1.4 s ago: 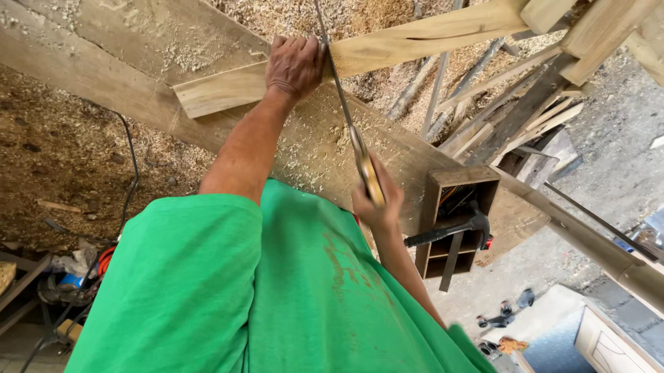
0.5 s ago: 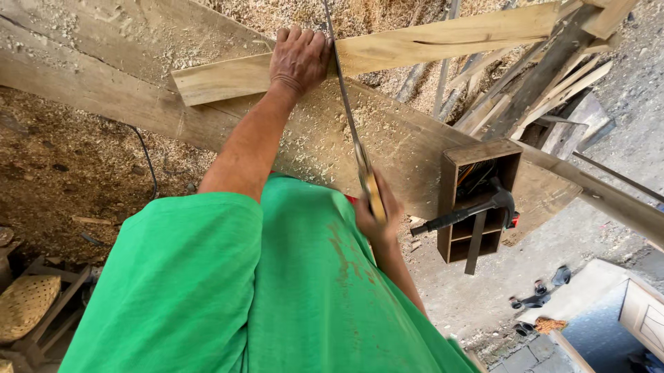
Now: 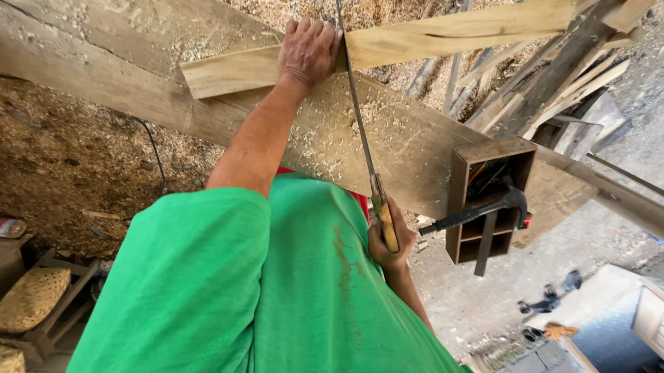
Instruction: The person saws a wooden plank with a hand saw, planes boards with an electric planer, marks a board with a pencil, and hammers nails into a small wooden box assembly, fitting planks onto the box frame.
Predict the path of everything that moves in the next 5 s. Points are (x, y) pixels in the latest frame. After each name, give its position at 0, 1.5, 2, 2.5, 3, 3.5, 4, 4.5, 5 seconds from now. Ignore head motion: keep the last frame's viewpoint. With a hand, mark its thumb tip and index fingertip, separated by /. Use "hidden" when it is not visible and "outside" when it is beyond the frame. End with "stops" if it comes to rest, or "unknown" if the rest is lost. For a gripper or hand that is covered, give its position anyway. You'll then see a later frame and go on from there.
short pale wooden plank: (259, 67) (387, 268) (387, 329) (407, 286) (403, 274) stops
left hand: (340, 30)/(327, 45) (427, 278)/(432, 262) (366, 328)/(400, 320) (398, 288)/(420, 291) (390, 274)/(412, 274) (392, 270)/(409, 262) (392, 270)/(408, 258) (390, 265)/(410, 255) (395, 254)/(407, 251)
right hand: (379, 214)/(391, 193) (378, 265)/(380, 259) (390, 339)/(388, 333) (401, 316)/(397, 314) (409, 292)/(414, 293) (411, 291)/(415, 293) (410, 290)/(414, 291) (407, 289)/(412, 290) (404, 290)/(412, 291)

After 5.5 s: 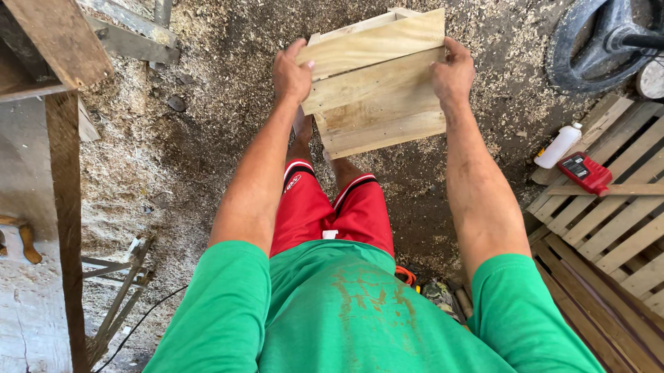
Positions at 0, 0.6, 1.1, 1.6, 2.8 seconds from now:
short pale wooden plank: (371, 44) (246, 139) (175, 229) (308, 100) (355, 64)
left hand: (319, 54)/(308, 23) (168, 106)/(179, 102) (174, 170)/(211, 152) (321, 147)/(273, 73) (302, 65)/(277, 39)
right hand: (426, 49)/(443, 12) (292, 226)/(255, 142) (184, 328)/(147, 302) (386, 188)/(396, 168) (418, 49)/(419, 40)

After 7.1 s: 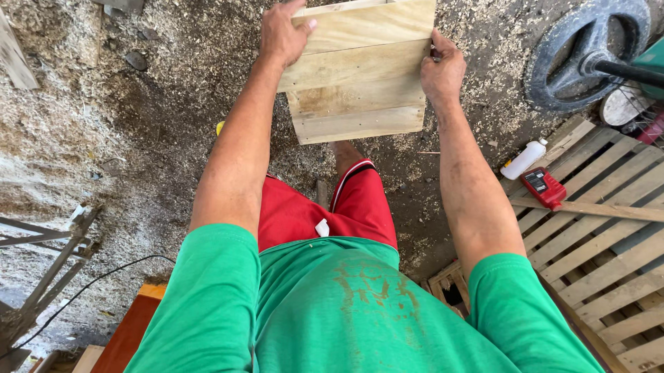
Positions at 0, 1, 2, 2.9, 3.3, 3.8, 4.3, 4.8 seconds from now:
short pale wooden plank: (360, 25) (340, 13) outside outside outside outside outside outside
left hand: (320, 4)/outside (270, 2)/outside outside outside outside outside/(3, 350) outside outside
right hand: (426, 49)/(431, 9) (426, 2)/outside outside outside outside outside outside outside

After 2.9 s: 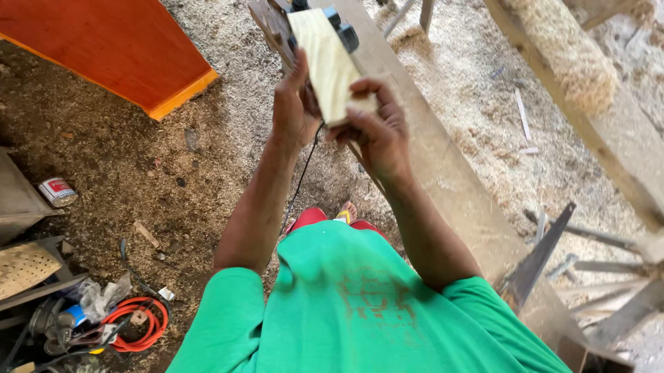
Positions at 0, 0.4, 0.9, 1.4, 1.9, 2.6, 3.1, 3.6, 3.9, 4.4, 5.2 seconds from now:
short pale wooden plank: (327, 64) (289, 58) (290, 51) (289, 38) (285, 29) (308, 91) (297, 71) (285, 19) (285, 22) (311, 91) (295, 44)
electric planer: (338, 29) (338, 29) (320, 31) (360, 23) (311, 18) (290, 10) outside (310, 35) (307, 38) (291, 16) (324, 11)
left hand: (307, 64)/(321, 61) (301, 85)/(287, 66) (311, 87)/(289, 70) (314, 63)/(278, 52) (330, 100)/(317, 90) (331, 101)/(314, 81) (326, 102)/(309, 79) (329, 98)/(326, 90) (331, 107)/(331, 102) (331, 103)/(313, 84) (326, 89)/(302, 72)
right hand: (355, 108)/(354, 87) (325, 47)/(343, 42) (327, 30)/(332, 39) (364, 14)/(367, 38) (309, 4)/(319, 26) outside/(295, 13) outside (305, 11)/(312, 32) (301, 21)/(311, 34) outside/(291, 1) outside

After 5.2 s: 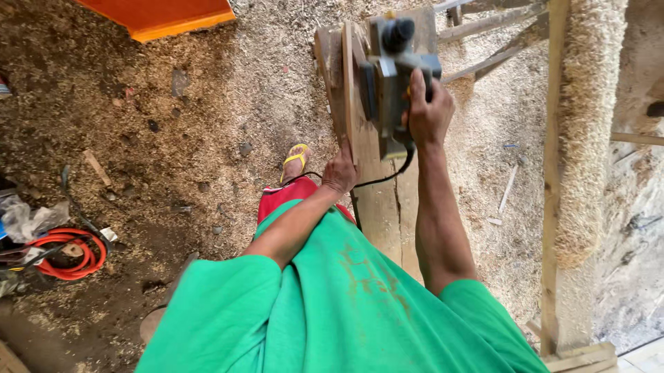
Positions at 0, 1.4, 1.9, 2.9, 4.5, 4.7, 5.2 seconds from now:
short pale wooden plank: (349, 93) (422, 135) (419, 213) outside (292, 371) stops
electric planer: (397, 85) (380, 114) (380, 114) (380, 114) hidden hidden hidden
left hand: (360, 157)/(343, 128) (430, 230)/(423, 231) (408, 312)/(393, 312) outside outside stops
right hand: (416, 70)/(407, 91) (428, 213)/(421, 205) (411, 292)/(408, 279) outside outside outside outside

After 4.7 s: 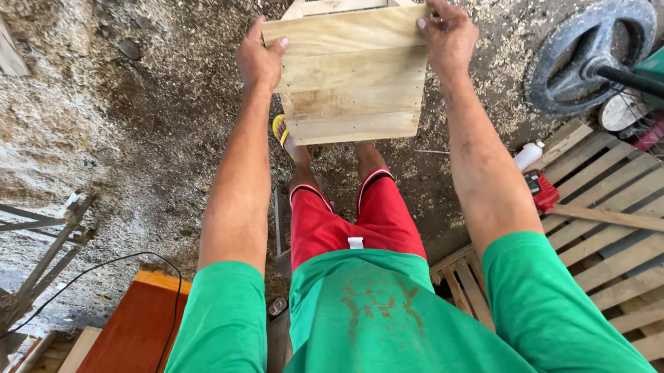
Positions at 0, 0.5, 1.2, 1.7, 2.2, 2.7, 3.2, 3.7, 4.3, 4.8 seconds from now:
short pale wooden plank: (345, 30) (349, 26) (362, 17) (362, 17) (362, 17) (362, 17) (362, 17) (337, 40) (333, 43) (331, 45)
yellow pencil: hidden hidden hidden hidden outside outside outside (437, 46) (433, 57) (434, 56)
left hand: (296, 22)/outside (293, 29)/outside (276, 34)/outside (198, 53)/(168, 33) (66, 72)/(54, 59) (121, 91)/(108, 76) (274, 88)/(259, 61) (375, 35)/outside (378, 38)/outside (381, 40)/outside
right hand: outside (417, 24)/(432, 8) (419, 34)/outside (1, 31)/outside outside outside outside (417, 29)/(432, 3) (417, 35)/(431, 11) (419, 33)/(429, 13)

